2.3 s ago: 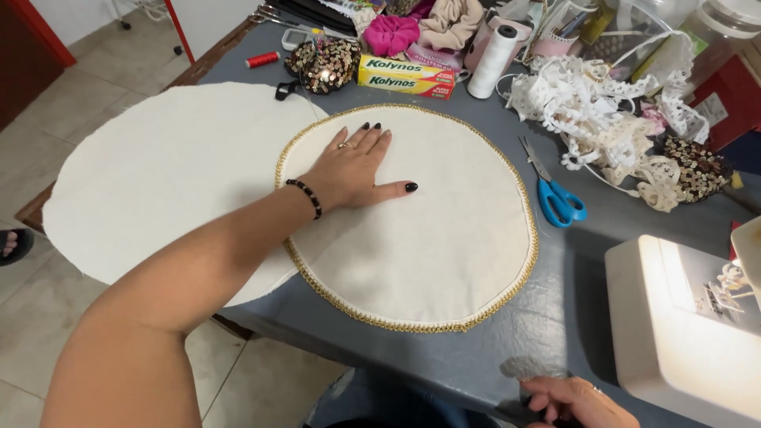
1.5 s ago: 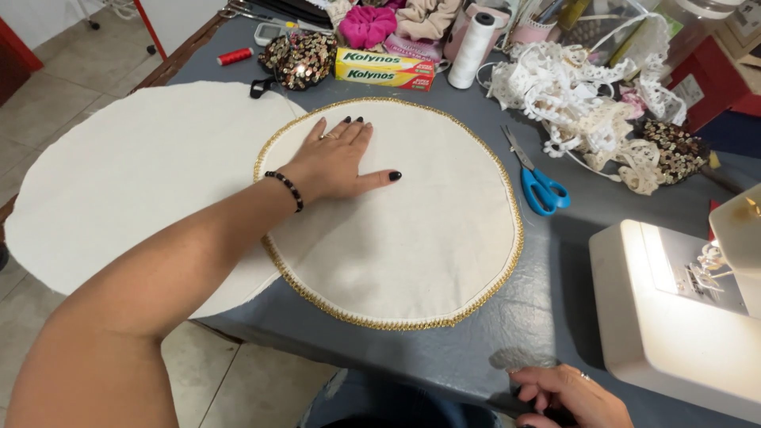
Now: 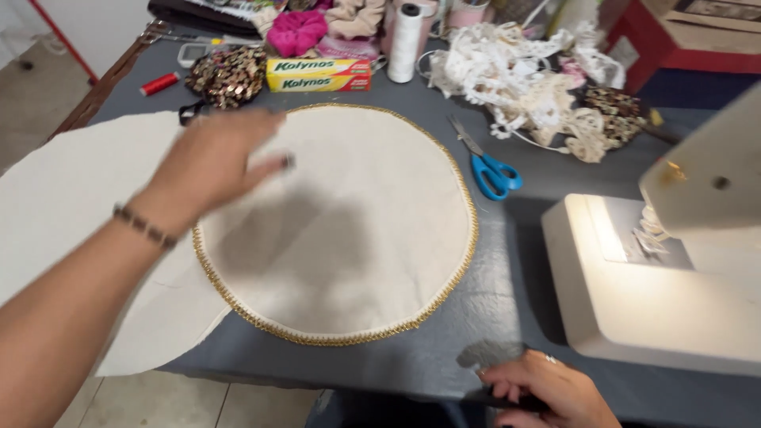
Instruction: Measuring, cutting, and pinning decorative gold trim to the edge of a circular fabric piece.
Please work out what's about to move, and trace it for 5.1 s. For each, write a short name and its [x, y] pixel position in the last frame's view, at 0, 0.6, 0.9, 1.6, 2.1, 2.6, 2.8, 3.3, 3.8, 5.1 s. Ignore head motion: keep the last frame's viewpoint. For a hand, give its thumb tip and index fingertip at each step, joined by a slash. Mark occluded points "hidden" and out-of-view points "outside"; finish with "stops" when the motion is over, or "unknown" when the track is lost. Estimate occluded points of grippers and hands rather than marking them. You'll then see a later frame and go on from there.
white fabric circle with gold edging: [335, 224] [335, 224] [335, 224] [335, 224] [335, 224] [331, 222] [336, 204] [269, 4] outside outside
plain white fabric circle: [89, 226] [89, 226] [89, 226] [89, 226] [89, 226] [89, 226] [89, 226] [89, 226] [89, 226] [129, 214]
left hand: [286, 167]/[285, 121] [289, 248]/[291, 190] [296, 272]/[297, 205] [295, 229]/[290, 176] [291, 216]/[284, 176] [251, 166]/[238, 162] [240, 143]/[241, 123] outside outside outside
right hand: [500, 414]/[485, 382] [489, 420]/[475, 386] [516, 403]/[490, 392] [502, 328]/[486, 311] [489, 270]/[490, 264] [451, 215]/[469, 223] [445, 201]/[462, 208] outside/[431, 6] outside [294, 213]/[304, 195]

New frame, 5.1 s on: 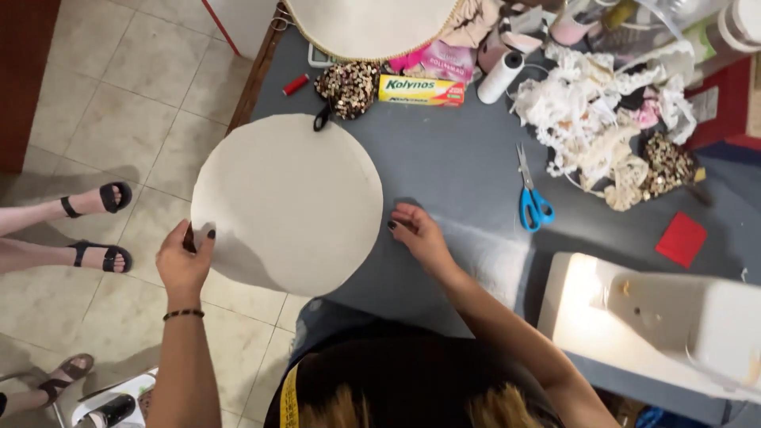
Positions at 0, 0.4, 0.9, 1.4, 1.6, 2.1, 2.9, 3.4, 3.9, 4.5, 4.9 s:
plain white fabric circle: [287, 204] [282, 208] [396, 238] [456, 177] [451, 241] [442, 252] [366, 246] [408, 229] [411, 220] stops
left hand: [211, 234]/[192, 227] [216, 241]/[184, 219] [246, 272]/[245, 245] [273, 232]/[285, 211] [294, 257]/[296, 222] [351, 250]/[376, 239] [378, 166]/[389, 131] [416, 142]/[424, 136] [408, 139]/[425, 122] [325, 237]/[314, 205] [329, 219]/[317, 191]
right hand: [393, 227]/[398, 207] [360, 236]/[372, 222] [469, 251]/[473, 246] [385, 239]/[374, 221] [383, 266]/[376, 257] [384, 313]/[388, 288] [486, 293]/[483, 292] [496, 256]/[489, 258] [501, 256]/[505, 248] [468, 291]/[490, 283] [477, 295]/[495, 290]

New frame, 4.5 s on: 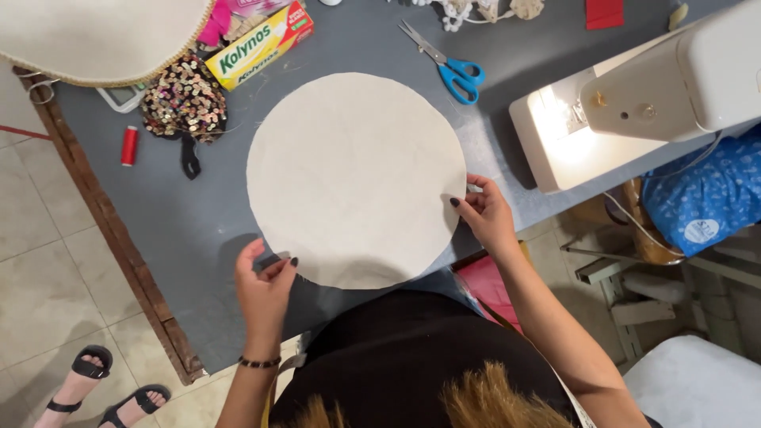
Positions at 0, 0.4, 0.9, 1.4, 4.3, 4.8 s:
plain white fabric circle: [357, 180] [361, 176] [340, 181] [334, 187] stops
strip of gold trim: hidden hidden hidden hidden [363, 70] [316, 60]
left hand: [294, 263]/[257, 243] [283, 243]/[248, 227] [254, 214]/[219, 199] [255, 219]/[241, 232] [163, 279]/[185, 282] [172, 189]/[186, 175]
right hand: [455, 201]/[467, 177] [465, 198]/[475, 180] [441, 218]/[450, 196] outside unknown

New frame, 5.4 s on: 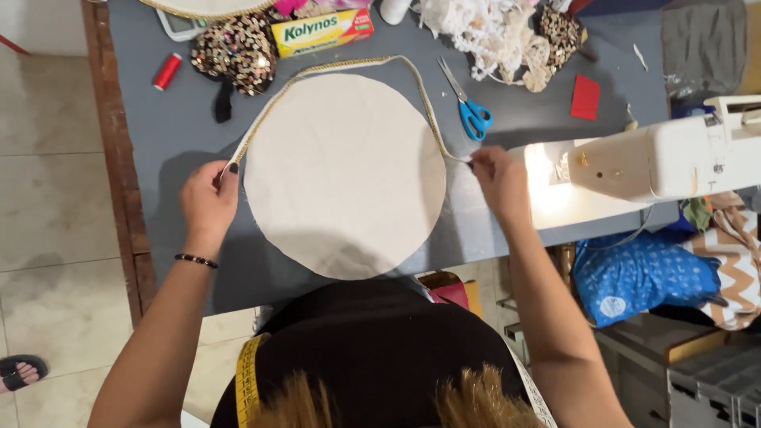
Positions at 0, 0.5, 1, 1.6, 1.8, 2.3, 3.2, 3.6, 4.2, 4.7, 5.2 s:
strip of gold trim: [363, 63] [363, 76] [391, 81] [377, 77] [377, 77] [401, 94] [398, 99] [392, 93] [384, 80] [371, 73] [372, 84]
left hand: [233, 168]/[231, 166] [238, 180]/[232, 167] [240, 196]/[236, 173] [240, 196]/[244, 177] [235, 192]/[243, 175] [241, 198]/[251, 191] [243, 190]/[244, 193] [239, 188]/[243, 189] [246, 194]/[252, 182] [249, 187]/[254, 181] [226, 60]/[231, 65]
right hand: [477, 165]/[473, 156] [462, 232]/[466, 219] [442, 250]/[441, 232] [437, 246]/[428, 237] [434, 246]/[427, 239] [424, 252]/[430, 236] [429, 226]/[440, 222] [425, 227]/[437, 224] [423, 236]/[430, 230] [431, 227]/[445, 220] [489, 98]/[492, 92]

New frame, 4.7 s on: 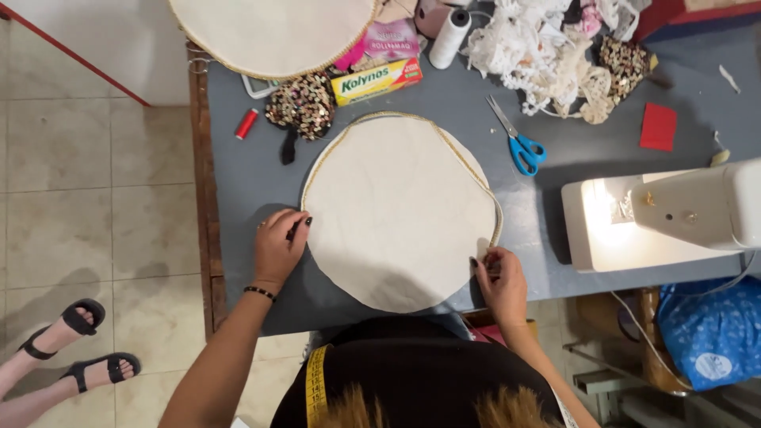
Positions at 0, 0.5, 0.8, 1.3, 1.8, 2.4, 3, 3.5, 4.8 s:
strip of gold trim: [416, 117] [408, 135] [270, 36] [381, 191] [421, 258] [480, 284] [451, 283] [451, 281] [464, 275]
left hand: [305, 222]/[309, 216] [290, 115]/[293, 119] [209, 26]/outside [374, 301]/[385, 283] [325, 256]/[316, 247] [318, 277]/[313, 271] [346, 289]/[343, 274] [337, 277]/[340, 270] [318, 259]/[319, 254]
right hand: [477, 263]/[492, 256] [533, 137]/[536, 132] [639, 47]/[672, 43] [376, 301]/[363, 244] [448, 297]/[438, 300] [520, 280]/[519, 275] [355, 293]/[348, 294] [358, 299]/[354, 307] [360, 241]/[362, 237]

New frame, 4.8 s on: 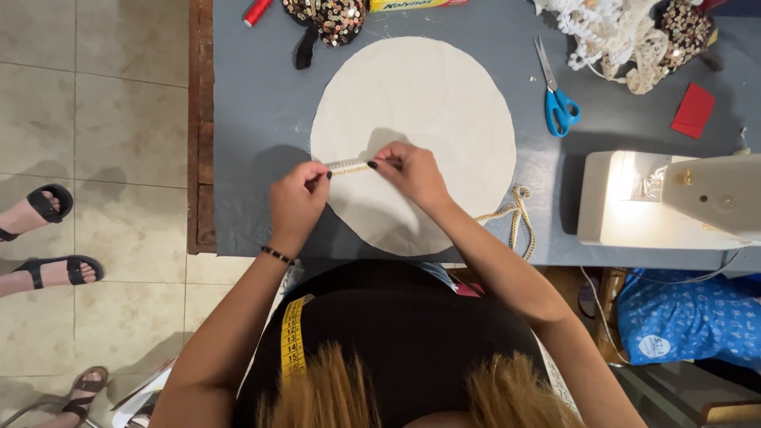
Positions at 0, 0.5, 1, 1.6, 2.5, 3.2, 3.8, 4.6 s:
strip of gold trim: [485, 218] [356, 155] [474, 135] [483, 143] [534, 163] stops
left hand: [324, 176]/[326, 171] [316, 167]/[313, 167] [317, 166]/[314, 165] [313, 168]/[310, 166] [293, 92]/[328, 49] [421, 171]/[441, 116] [287, 102]/[313, 26] [270, 148]/[249, 121]
right hand: [373, 165]/[376, 161] [377, 155]/[381, 148] [510, 128]/[514, 121] [522, 137]/[528, 134] [663, 149]/[600, 87] [472, 152]/[498, 101] [682, 198]/[625, 89] [586, 157]/[588, 140]

